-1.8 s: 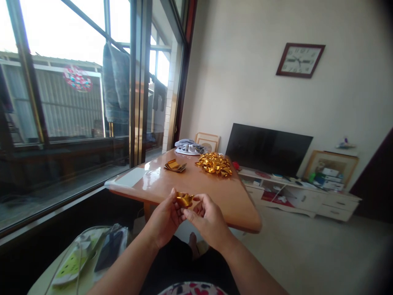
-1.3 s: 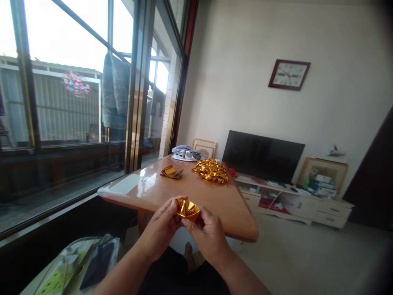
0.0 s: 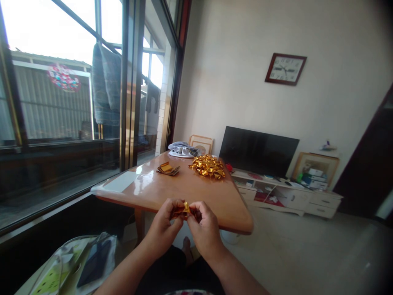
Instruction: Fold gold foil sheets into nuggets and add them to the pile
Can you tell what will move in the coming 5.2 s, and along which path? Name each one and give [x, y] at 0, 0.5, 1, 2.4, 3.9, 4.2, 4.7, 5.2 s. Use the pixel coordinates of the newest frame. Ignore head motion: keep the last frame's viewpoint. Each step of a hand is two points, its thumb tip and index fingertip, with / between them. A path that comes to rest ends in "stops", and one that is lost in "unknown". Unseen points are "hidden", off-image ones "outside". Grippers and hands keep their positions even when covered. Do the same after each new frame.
left hand: [187, 219]/[184, 207] [184, 216]/[188, 210] [183, 210]/[184, 207] [185, 218]/[185, 207] [179, 207]/[176, 207] [179, 211]/[175, 211] [179, 213]/[179, 207] [177, 212]/[180, 209]
right hand: [190, 216]/[189, 211] [193, 218]/[188, 214] [190, 215]/[190, 215] [186, 216]/[188, 213] [191, 224]/[184, 223] [186, 225]/[184, 221] [194, 217]/[190, 214] [198, 216]/[193, 212]

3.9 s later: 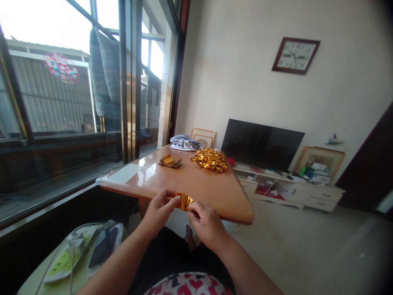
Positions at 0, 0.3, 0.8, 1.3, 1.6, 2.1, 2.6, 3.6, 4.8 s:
folded gold foil nugget: [184, 201] [184, 202] [186, 203] [188, 203] [189, 204] [188, 204] [188, 204] [190, 196] [201, 169]
left hand: [181, 197]/[179, 197] [181, 201]/[177, 201] [181, 203]/[182, 197] [179, 202]/[182, 199] [181, 202]/[184, 199] [182, 204]/[185, 200] [182, 204]/[186, 200] [183, 198]/[185, 187] [188, 165]/[189, 165]
right hand: [193, 213]/[186, 213] [188, 214]/[186, 211] [196, 207]/[192, 204] [200, 206]/[194, 202] [200, 204]/[198, 199] [199, 204]/[196, 208] [198, 207]/[194, 211] [199, 198]/[196, 202] [206, 170]/[207, 174]

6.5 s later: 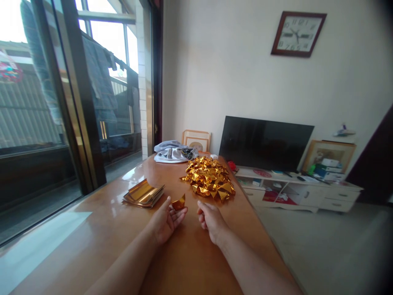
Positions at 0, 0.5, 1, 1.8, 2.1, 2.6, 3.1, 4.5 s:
folded gold foil nugget: [179, 203] [178, 202] [171, 205] [175, 212] [177, 212] [185, 216] [184, 211] [212, 193]
left hand: [173, 198]/[179, 203] [173, 199]/[179, 204] [173, 202]/[180, 205] [174, 200]/[183, 202] [176, 201]/[184, 202] [184, 205]/[190, 206] [181, 201]/[186, 206] [173, 195]/[177, 203]
right hand: [200, 201]/[200, 213] [198, 203]/[199, 214] [197, 206]/[198, 215] [195, 206]/[197, 216] [195, 207]/[196, 218] [192, 209]/[192, 218] [194, 206]/[194, 213] [213, 184]/[213, 187]

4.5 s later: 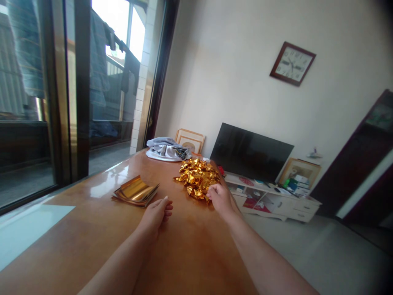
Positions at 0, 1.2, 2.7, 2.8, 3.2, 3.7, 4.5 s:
folded gold foil nugget: [208, 197] [217, 198] hidden hidden hidden hidden hidden
left hand: [172, 196]/[172, 204] [174, 196]/[174, 205] [172, 197]/[172, 204] [172, 197]/[171, 204] [164, 194]/[162, 198] [123, 183]/[126, 184] [147, 193]/[145, 196]
right hand: [210, 188]/[209, 191] [220, 189]/[218, 192] [205, 213]/[205, 226] [204, 215]/[204, 228] [196, 229]/[204, 245] [193, 240]/[204, 252] [192, 248]/[197, 257]

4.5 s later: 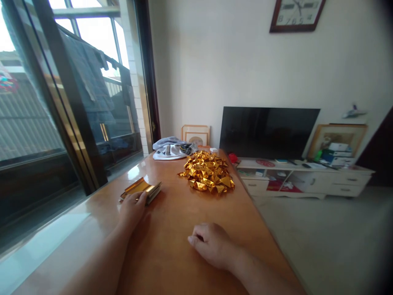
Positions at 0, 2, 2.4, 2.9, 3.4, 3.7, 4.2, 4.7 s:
gold foil sheet with white back: [139, 188] [140, 186] [147, 184] [172, 187] [191, 215] [194, 217] [199, 221] [198, 221]
left hand: [148, 193]/[149, 196] [137, 192]/[135, 194] [143, 188]/[140, 189] [166, 196]/[163, 199] [180, 206]/[171, 215] [182, 214]/[181, 212] [190, 230]/[189, 231] [189, 240]/[189, 236]
right hand: [192, 239]/[198, 247] [195, 243]/[199, 249] [195, 243]/[198, 249] [202, 213]/[203, 223] [208, 209]/[207, 203] [210, 216]/[208, 205] [212, 218]/[206, 205] [214, 220]/[212, 224]

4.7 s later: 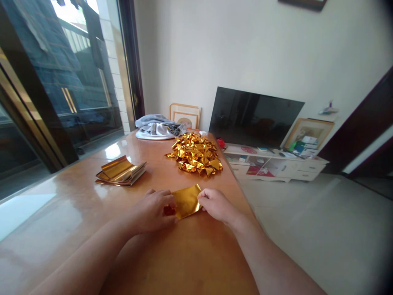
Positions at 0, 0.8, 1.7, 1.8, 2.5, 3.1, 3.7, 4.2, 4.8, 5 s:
gold foil sheet with white back: [185, 202] [187, 195] [172, 206] [174, 209] [182, 201] stops
left hand: [176, 220]/[176, 216] [180, 202]/[177, 203] [161, 176]/[167, 177] [166, 180]/[171, 181] [177, 217]/[174, 208] [173, 216]/[171, 219] [171, 216]/[171, 218] [169, 212]/[169, 217] [172, 209]/[166, 213] [172, 209]/[166, 212]
right hand: [201, 200]/[199, 204] [202, 190]/[198, 188] [191, 219]/[183, 220] [190, 221]/[184, 223] [195, 214]/[188, 216] [193, 213]/[189, 217] [190, 215]/[188, 213] [192, 211]/[189, 217] [194, 207]/[198, 213] [195, 208]/[199, 213]

